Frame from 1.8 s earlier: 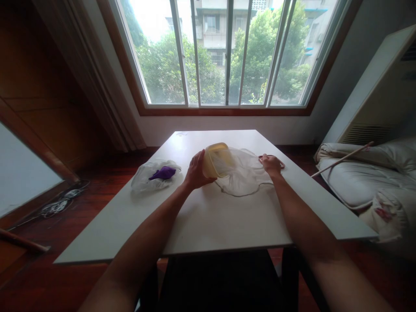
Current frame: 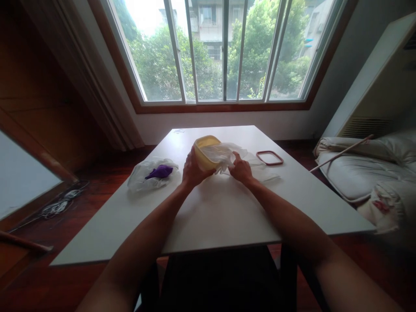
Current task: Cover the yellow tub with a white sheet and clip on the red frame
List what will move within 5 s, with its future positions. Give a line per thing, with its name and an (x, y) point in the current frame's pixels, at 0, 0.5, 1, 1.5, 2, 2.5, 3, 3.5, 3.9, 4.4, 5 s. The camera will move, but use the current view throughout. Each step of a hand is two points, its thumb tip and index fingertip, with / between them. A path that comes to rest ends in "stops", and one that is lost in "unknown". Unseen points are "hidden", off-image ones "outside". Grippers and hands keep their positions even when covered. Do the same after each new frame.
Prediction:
yellow plastic tub: (207, 153) (210, 154) (219, 162) (206, 154) (195, 151) (190, 155) (188, 150) stops
white plastic liner bag: (228, 159) (237, 160) (235, 164) (228, 155) (238, 164) (237, 163) (232, 161) (226, 164) stops
left hand: (215, 171)/(193, 145) (212, 172)/(195, 145) (216, 176)/(208, 150) (208, 171)/(194, 145) (204, 165)/(178, 145) (199, 161)/(175, 149) (193, 161)/(190, 162) (217, 173)/(214, 171) (209, 173)/(208, 175) (217, 174)/(218, 169) (219, 174)/(217, 166)
right hand: (229, 166)/(234, 152) (248, 170)/(253, 149) (227, 175)/(233, 147) (243, 160)/(242, 162) (258, 153)/(257, 154) (254, 148)/(253, 155) (237, 158)/(238, 156) unknown

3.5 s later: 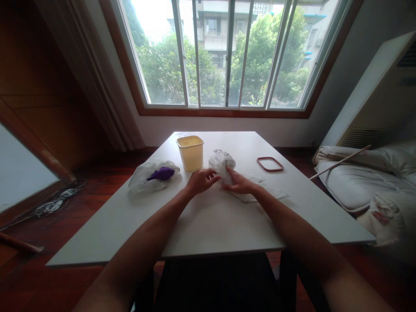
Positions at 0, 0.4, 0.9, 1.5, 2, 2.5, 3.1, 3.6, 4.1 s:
left hand: (219, 178)/(215, 175) (210, 177)/(210, 179) (218, 178)/(219, 173) (221, 178)/(219, 170) (223, 180)/(219, 168) (216, 179)/(214, 179) (222, 182)/(221, 174) (211, 176)/(211, 175) (211, 177)/(206, 170)

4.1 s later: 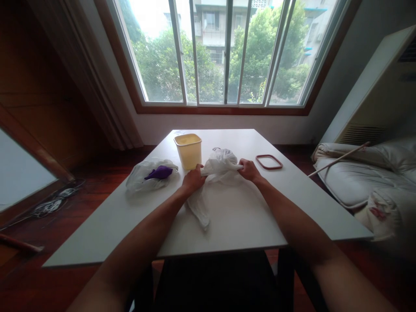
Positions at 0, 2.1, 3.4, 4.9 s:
white plastic liner bag: (221, 166) (215, 172) (215, 173) (219, 172)
left hand: (209, 175)/(204, 168) (209, 165)/(206, 172) (217, 188)/(215, 188) (218, 176)/(220, 173)
right hand: (239, 168)/(238, 168) (218, 185)/(214, 185) (222, 181)/(214, 176) (221, 165)/(223, 171)

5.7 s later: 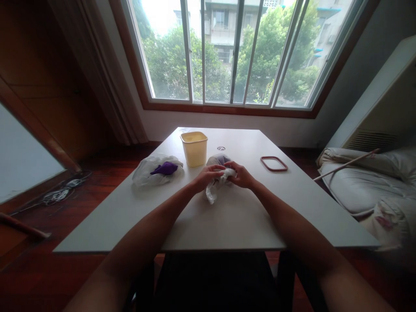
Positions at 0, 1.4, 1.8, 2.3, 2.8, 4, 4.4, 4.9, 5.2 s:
white plastic liner bag: (218, 172) (218, 170) (218, 165) (221, 163) (221, 162) (221, 166) (221, 166) (223, 168) (229, 166)
left hand: (224, 174)/(226, 171) (225, 171)/(223, 164) (223, 172)/(221, 166) (216, 166)/(214, 166) (213, 164)/(210, 166) (209, 165)/(210, 164) (219, 168)/(220, 166) (221, 171)/(221, 171) (219, 170)/(220, 170)
right hand: (226, 178)/(223, 165) (224, 173)/(223, 172) (230, 170)/(227, 169) (239, 164)/(236, 164) (247, 161)/(244, 163) (237, 160)/(235, 159) (226, 175)/(223, 162) (224, 181)/(222, 179) (232, 171)/(234, 173)

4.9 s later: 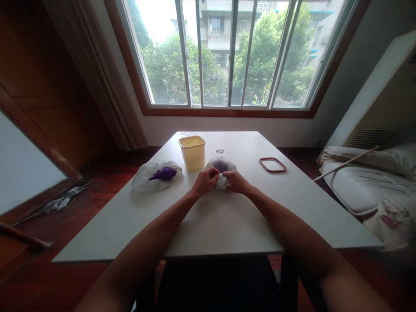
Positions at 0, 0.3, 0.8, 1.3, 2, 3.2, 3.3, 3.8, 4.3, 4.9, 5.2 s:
yellow plastic tub: (192, 153) (192, 153) (192, 153) (194, 153) (217, 163) (222, 162) (222, 163) (227, 160) (227, 155) stops
white plastic liner bag: (221, 172) (227, 170) (269, 149) (273, 160) stops
purple cloth: (164, 173) (164, 173) (164, 173) (164, 173) (164, 173) (164, 173) (164, 173) (164, 173) (164, 173) (152, 180) (174, 165)
left hand: (219, 175)/(220, 175) (218, 174)/(219, 174) (192, 158)/(189, 143) (193, 157)/(193, 149) (211, 164)/(213, 160) (215, 173)/(210, 164) (216, 174)/(211, 164) (219, 177)/(217, 165) (186, 165)/(183, 167) (181, 174)/(172, 177) (185, 165)/(178, 170)
right hand: (223, 185)/(221, 183) (231, 175)/(232, 177) (267, 155)/(270, 159) (270, 164)/(273, 160) (229, 174)/(233, 156) (234, 170)/(232, 163) (235, 170)/(232, 163) (234, 169)/(236, 162) (234, 172)/(236, 176) (230, 178)/(229, 176) (230, 178)/(229, 177)

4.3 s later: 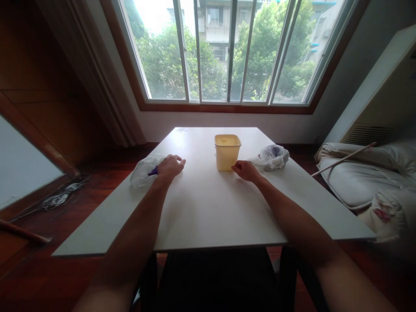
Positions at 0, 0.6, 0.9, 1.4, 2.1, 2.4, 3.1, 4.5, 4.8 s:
purple cloth: (154, 171) (150, 173) (173, 158) (222, 173) (224, 175) (228, 171) (222, 171) (220, 172) (217, 170)
left hand: (186, 161)/(182, 162) (180, 169)/(171, 172) (184, 160)/(177, 165) (224, 170)/(225, 167) (228, 174)/(229, 170) (226, 172)/(228, 169) (223, 169)/(224, 167) (221, 167)/(223, 173) (216, 163)/(221, 172)
right hand: (233, 167)/(235, 171) (229, 173)/(228, 171) (229, 173)/(228, 172) (228, 175)/(226, 171) (228, 174)/(227, 170) (228, 176)/(226, 173) (227, 173)/(227, 175) (228, 163)/(229, 166) (224, 173)/(223, 170)

